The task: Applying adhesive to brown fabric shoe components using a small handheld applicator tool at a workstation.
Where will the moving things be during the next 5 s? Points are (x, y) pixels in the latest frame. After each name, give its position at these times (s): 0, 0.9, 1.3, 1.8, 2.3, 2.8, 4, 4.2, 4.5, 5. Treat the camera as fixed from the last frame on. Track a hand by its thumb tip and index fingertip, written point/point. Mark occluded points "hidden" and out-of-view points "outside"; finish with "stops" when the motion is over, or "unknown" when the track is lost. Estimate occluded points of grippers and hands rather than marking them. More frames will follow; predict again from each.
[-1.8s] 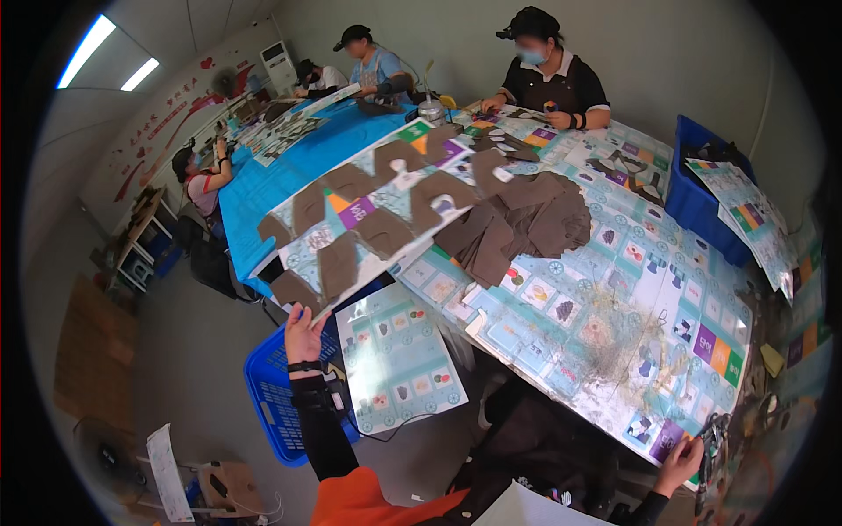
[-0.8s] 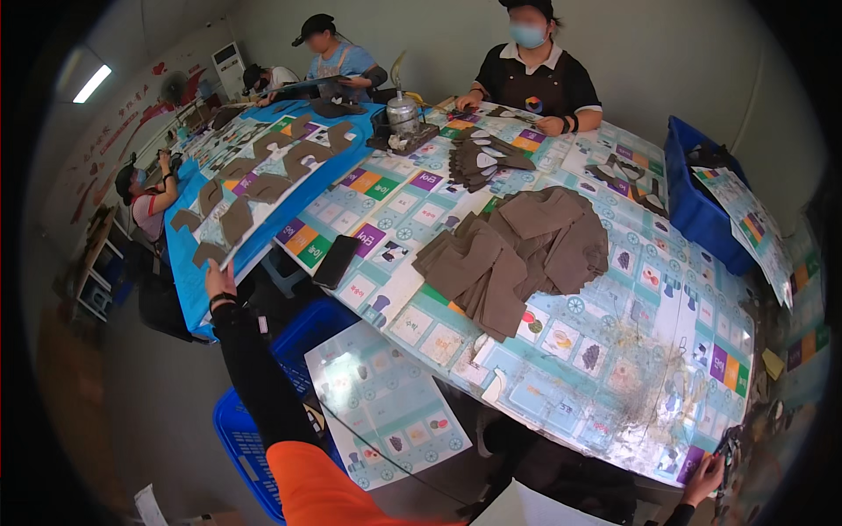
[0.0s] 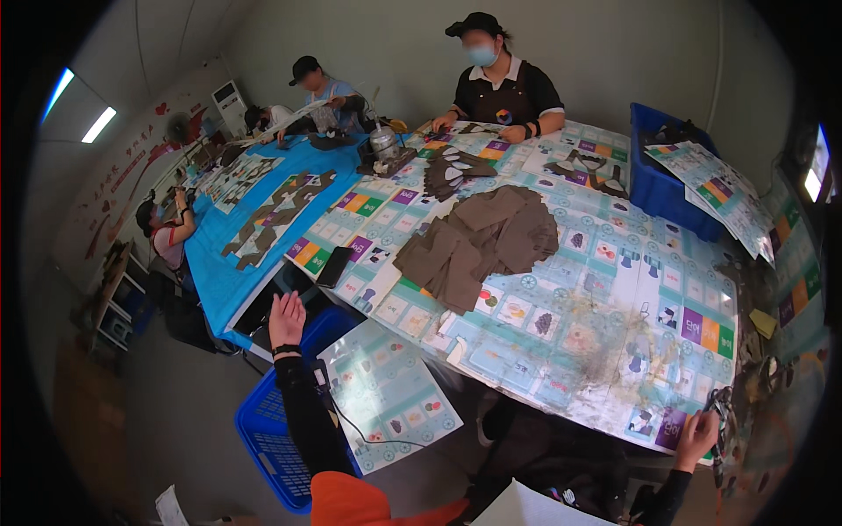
bare teal printed board: (300, 116) (309, 146) (349, 177) (623, 280) (673, 286) (658, 283) (667, 281) stops
left hand: (273, 292)/(289, 290) (307, 175)/(311, 170) (297, 289)/(299, 273) (461, 282)/(473, 275) (577, 254)/(582, 256) (574, 262)/(560, 256) (598, 352)/(603, 332) (615, 368)/(624, 338) (602, 235)/(589, 220) (677, 404)/(659, 433)
right hand: (700, 412)/(701, 426) (720, 443)/(721, 447) (723, 418)/(721, 426) (686, 421)/(687, 434) (683, 431)/(685, 442) (683, 433)/(686, 443) (686, 422)/(689, 436) (690, 411)/(695, 416) (721, 337)/(732, 306) (660, 344)/(638, 374)

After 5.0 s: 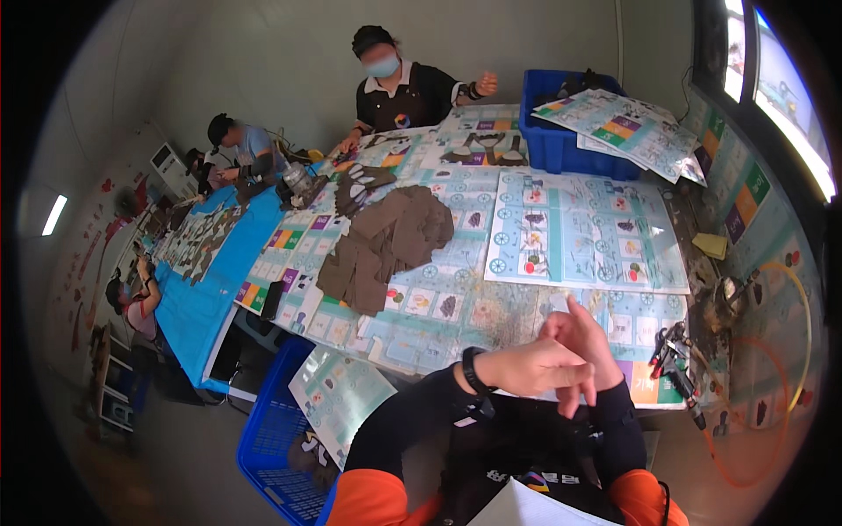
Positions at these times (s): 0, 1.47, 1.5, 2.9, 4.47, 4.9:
V-shaped brown fabric piece: hidden hidden hidden (363, 242) (559, 350) (572, 330)
left hand: (591, 363)/(589, 394) (391, 221)/(377, 191) (395, 220)/(380, 189) (340, 213)/(348, 206) (536, 325)/(535, 311) (543, 302)/(530, 310)
right hand: (574, 300)/(555, 336) (558, 410)/(577, 318) (558, 410)/(572, 322) (583, 395)/(573, 390) (604, 347)/(604, 340) (611, 314)/(620, 316)

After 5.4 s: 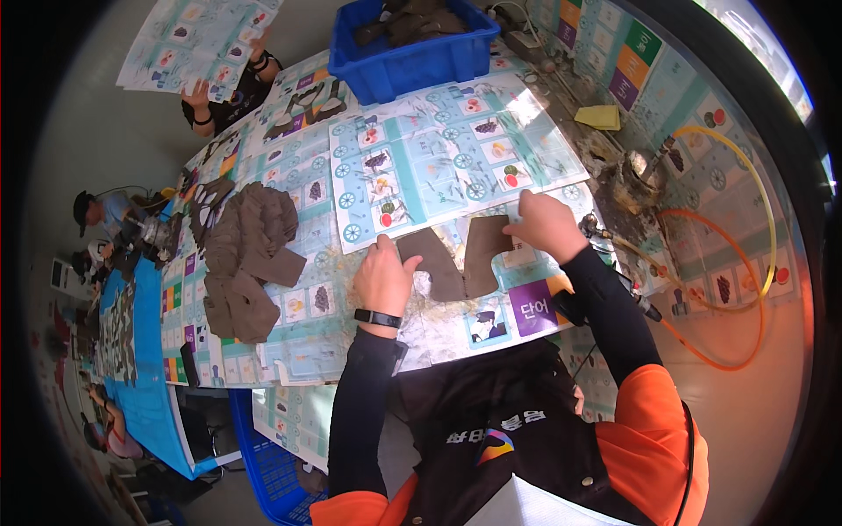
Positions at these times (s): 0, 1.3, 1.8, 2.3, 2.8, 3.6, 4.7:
adhesive spray gun with hoses: hidden (584, 255) (566, 235) (446, 222) (445, 218) (461, 237) (492, 285)
left hand: (411, 257)/(386, 249) (342, 222)/(334, 228) (339, 311)/(337, 304) (349, 325)/(349, 318) stops
right hand: (510, 231)/(526, 216) (595, 274)/(600, 252) (586, 253)/(579, 232) (482, 233)/(477, 222) (481, 230)/(473, 219) (497, 246)/(487, 240) (523, 297)/(506, 273)

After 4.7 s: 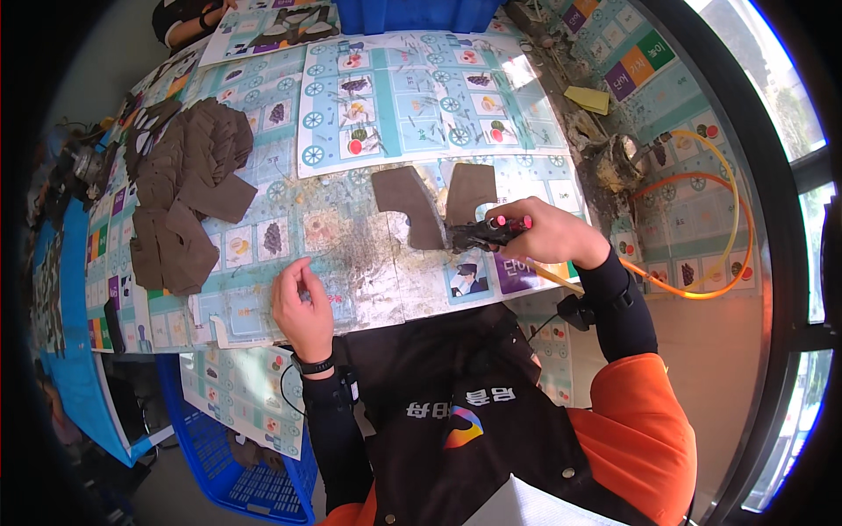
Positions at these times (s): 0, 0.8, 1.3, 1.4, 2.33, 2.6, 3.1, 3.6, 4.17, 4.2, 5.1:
V-shaped brown fabric piece: (437, 218) (437, 218) (437, 218) (437, 218) (437, 218) (437, 218) (437, 218) (412, 3) (337, 71) (336, 69) (324, 71)
adhesive spray gun with hoses: (484, 234) (498, 174) (495, 187) (494, 198) (495, 237) (547, 222) (576, 221) (587, 229) stops
left hand: (306, 271)/(306, 261) (304, 271)/(304, 261) (304, 273)/(305, 262) (305, 273)/(305, 262) (303, 269)/(303, 259) (337, 260)/(333, 253) (411, 236)/(397, 228) (368, 20)/(367, 22) (310, 76)/(310, 84) (309, 76)/(309, 84) (292, 79)/(290, 90)
right hand: (510, 252)/(490, 225) (510, 195)/(501, 187) (512, 210)/(502, 201) (512, 221)/(500, 211) (517, 253)/(502, 225) (552, 253)/(544, 228) (568, 245)/(572, 211) (533, 261)/(534, 242) (530, 269)/(530, 253) stops

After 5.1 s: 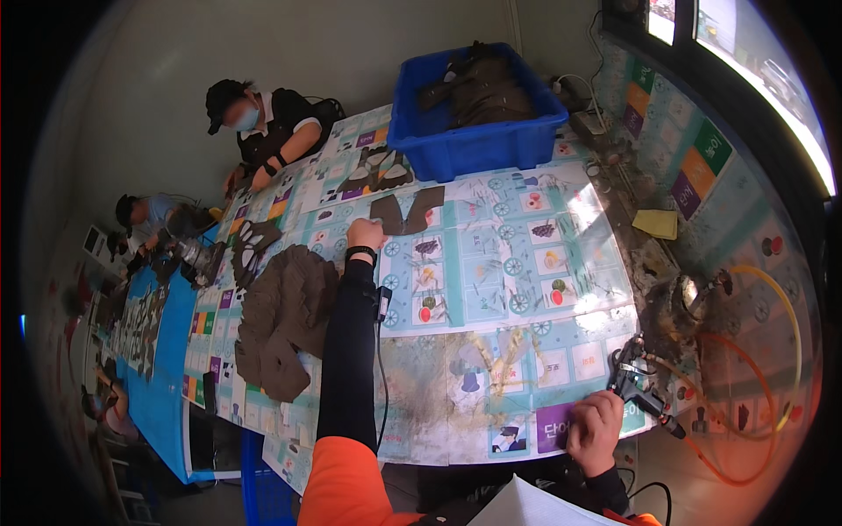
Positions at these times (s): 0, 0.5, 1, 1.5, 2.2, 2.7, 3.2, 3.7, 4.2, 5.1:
V-shaped brown fabric piece: hidden (310, 332) (310, 327) (421, 396) (495, 364) (497, 377) stops
adhesive spray gun with hoses: (638, 385) (638, 385) (638, 385) (638, 385) (638, 385) (628, 370) (606, 367) (502, 336) (501, 335) (518, 367)
left hand: (381, 220)/(381, 229) (307, 294)/(291, 286) (310, 319)/(290, 308) (386, 389)/(377, 382) (470, 363)/(444, 338) (412, 403)/(393, 383) (406, 408)/(404, 398) (407, 407)/(407, 401) stops
right hand: (582, 421)/(580, 412) (587, 411)/(587, 402) (575, 425)/(570, 414) (465, 423)/(457, 394) (529, 350)/(541, 352) (632, 385)/(642, 350) (619, 376)/(612, 359) (531, 352)/(524, 339) (533, 351)/(527, 338) (549, 383)/(542, 369)

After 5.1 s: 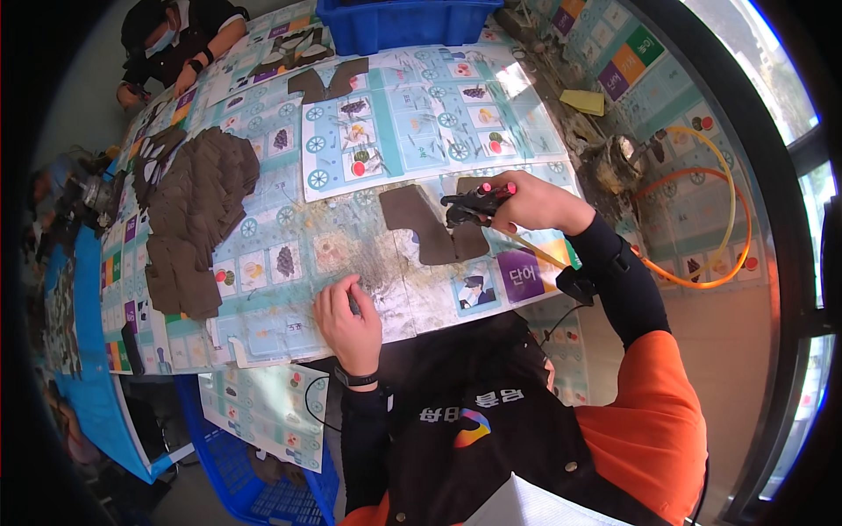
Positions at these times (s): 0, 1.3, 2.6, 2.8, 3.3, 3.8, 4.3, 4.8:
V-shaped brown fabric piece: (443, 233) (443, 233) (443, 233) (443, 233) (443, 233) (434, 228) (449, 172) (423, 117)
adhesive spray gun with hoses: (476, 205) (490, 247) (501, 204) (500, 228) (536, 240) (572, 229) (591, 237) (591, 237)
right hand: (505, 227)/(492, 216) (514, 265)/(497, 244) (521, 231)/(514, 222) (520, 253)/(506, 241) (550, 270)/(538, 245) (571, 243)/(584, 211) (546, 264)/(545, 247) (546, 266)/(546, 253)

